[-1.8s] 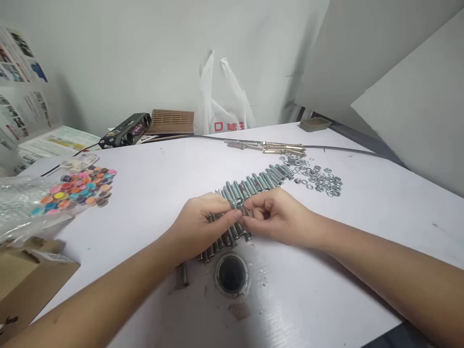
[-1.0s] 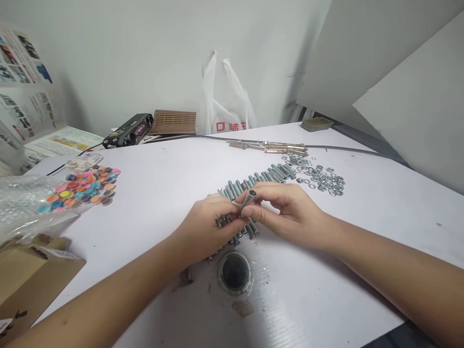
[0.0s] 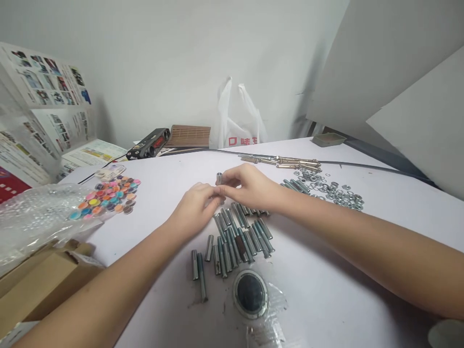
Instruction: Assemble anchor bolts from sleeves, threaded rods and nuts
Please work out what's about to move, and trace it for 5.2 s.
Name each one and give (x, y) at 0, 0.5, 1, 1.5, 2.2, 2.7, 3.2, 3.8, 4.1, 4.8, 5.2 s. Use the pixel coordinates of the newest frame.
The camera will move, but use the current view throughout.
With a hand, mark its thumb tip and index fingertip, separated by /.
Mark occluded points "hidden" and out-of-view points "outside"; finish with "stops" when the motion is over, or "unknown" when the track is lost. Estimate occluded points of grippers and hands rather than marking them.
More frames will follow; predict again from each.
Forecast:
silver sleeve anchor bolt: (219, 181) (214, 189) (214, 192) (213, 190) (214, 192) stops
left hand: (220, 197)/(222, 198) (218, 197)/(213, 203) (217, 200)/(213, 206) (219, 194)/(215, 188) (219, 198)/(215, 202) stops
right hand: (219, 189)/(228, 196) (287, 161)/(290, 164) (295, 172)/(306, 175) (299, 178)/(307, 177) (211, 181)/(225, 190) (211, 184)/(227, 194) (299, 165)/(309, 164) (327, 170)/(334, 170) (329, 174)/(336, 172) (220, 183)/(222, 186) (213, 184)/(217, 192)

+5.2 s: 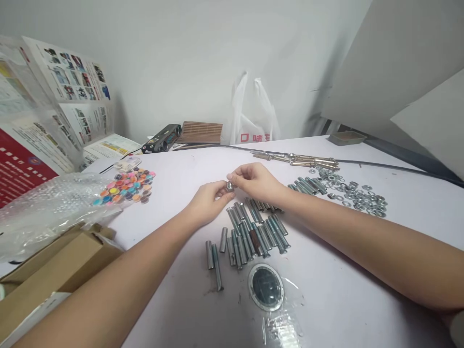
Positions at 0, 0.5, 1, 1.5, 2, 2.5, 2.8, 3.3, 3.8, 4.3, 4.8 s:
silver hex nut: hidden hidden hidden hidden hidden hidden (278, 165) (263, 170) (247, 176) (229, 181) (231, 183)
right hand: (228, 176)/(232, 185) (229, 189)/(226, 185) (256, 169)/(260, 167) (326, 180)/(317, 176) unknown

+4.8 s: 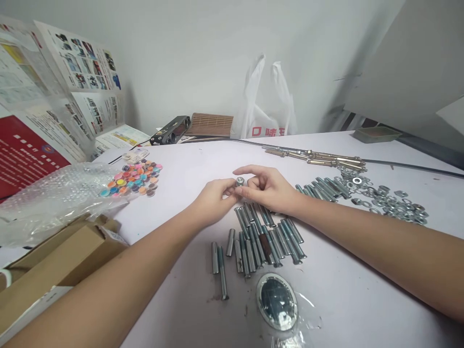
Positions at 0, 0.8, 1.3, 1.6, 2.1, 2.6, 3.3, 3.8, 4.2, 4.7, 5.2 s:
silver sleeve anchor bolt: (239, 186) (238, 188) (238, 187) (238, 186) (237, 187) (238, 187) (239, 187) (239, 188) (238, 186) (240, 187) (241, 175)
silver hex nut: (240, 181) (240, 182) (239, 182) (239, 182) (238, 182) (239, 182) (240, 182) (240, 184) (239, 184) (242, 183) (247, 172)
left hand: (241, 192)/(233, 199) (243, 192)/(235, 199) (244, 194)/(237, 197) (242, 193)/(236, 198) (243, 193)/(236, 198) (242, 194)/(235, 199) (243, 195)/(236, 198) (243, 194)/(237, 198) (243, 194)/(236, 198) (243, 194)/(241, 200) (234, 184)/(237, 184)
right hand: (238, 190)/(232, 176) (241, 185)/(235, 175) (248, 179)/(243, 180) (245, 188)/(232, 177) (244, 189)/(231, 177) (243, 189)/(234, 183) (248, 184)/(242, 184) (252, 180)/(246, 181) (253, 181)/(249, 184) (241, 189)/(235, 184) (245, 174)/(244, 173)

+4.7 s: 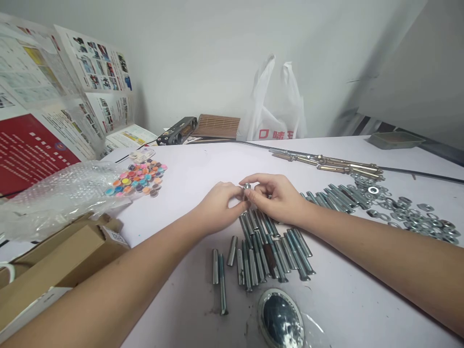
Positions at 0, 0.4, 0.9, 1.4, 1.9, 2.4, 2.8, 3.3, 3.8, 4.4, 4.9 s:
silver sleeve anchor bolt: (245, 192) (247, 180) (265, 166) (261, 171) (256, 175) (252, 180) (252, 179) (271, 165) (280, 156) (280, 160) (280, 160)
silver hex nut: (247, 188) (253, 177) hidden hidden hidden hidden hidden hidden hidden (288, 163) (288, 163)
left hand: (248, 200)/(246, 205) (238, 188)/(242, 189) (245, 186)/(245, 184) (245, 188)/(244, 196) (247, 189)/(245, 196) (248, 192)/(248, 204) (248, 188)/(246, 194) (242, 182)/(241, 189) (244, 183)/(243, 191) (246, 186)/(245, 194) (245, 188)/(245, 196)
right hand: (246, 194)/(240, 189) (251, 179)/(250, 177) (264, 155)/(269, 162) (334, 156)/(346, 158) (309, 162)/(317, 168) (255, 168)/(253, 174) (252, 174)/(250, 172) (278, 166)/(281, 168) (287, 159)/(291, 159) (307, 223)/(293, 198) (304, 214)/(298, 194)

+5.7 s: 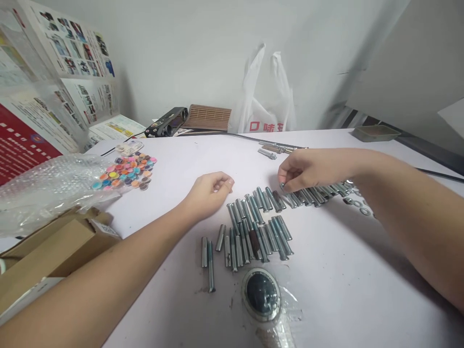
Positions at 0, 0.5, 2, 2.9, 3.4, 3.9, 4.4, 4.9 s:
silver sleeve anchor bolt: (283, 189) (261, 175) (228, 173) (227, 179) (230, 183) (231, 185) (231, 186) (230, 182)
left hand: (233, 182)/(234, 187) (240, 186)/(242, 178) (236, 191)/(233, 194) (223, 192)/(234, 177) (231, 180)/(235, 174) (244, 186)/(235, 183) stops
right hand: (287, 194)/(290, 191) (268, 172)/(267, 169) (234, 175)/(237, 182) (234, 187)/(236, 191) (233, 195)/(238, 198) (334, 160)/(346, 160) (351, 181)/(364, 178) (306, 162)/(310, 162)

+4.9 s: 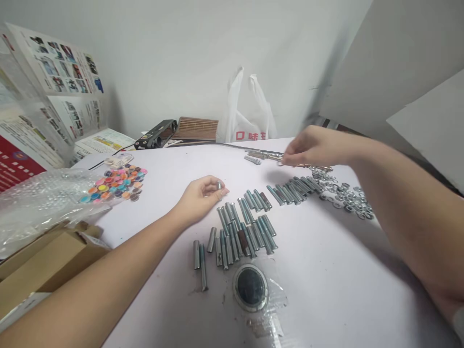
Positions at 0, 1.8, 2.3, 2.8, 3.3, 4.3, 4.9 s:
flat metal washer: (281, 162) (220, 187) (221, 189) (223, 189) hidden hidden hidden
small spring washer: hidden hidden hidden (259, 164) (221, 189) stops
right hand: (283, 166)/(287, 166) (317, 168)/(315, 167) (323, 173)/(318, 171) (262, 164)/(270, 168) (225, 186)/(236, 194) (313, 166)/(327, 162) (295, 157)/(304, 159)

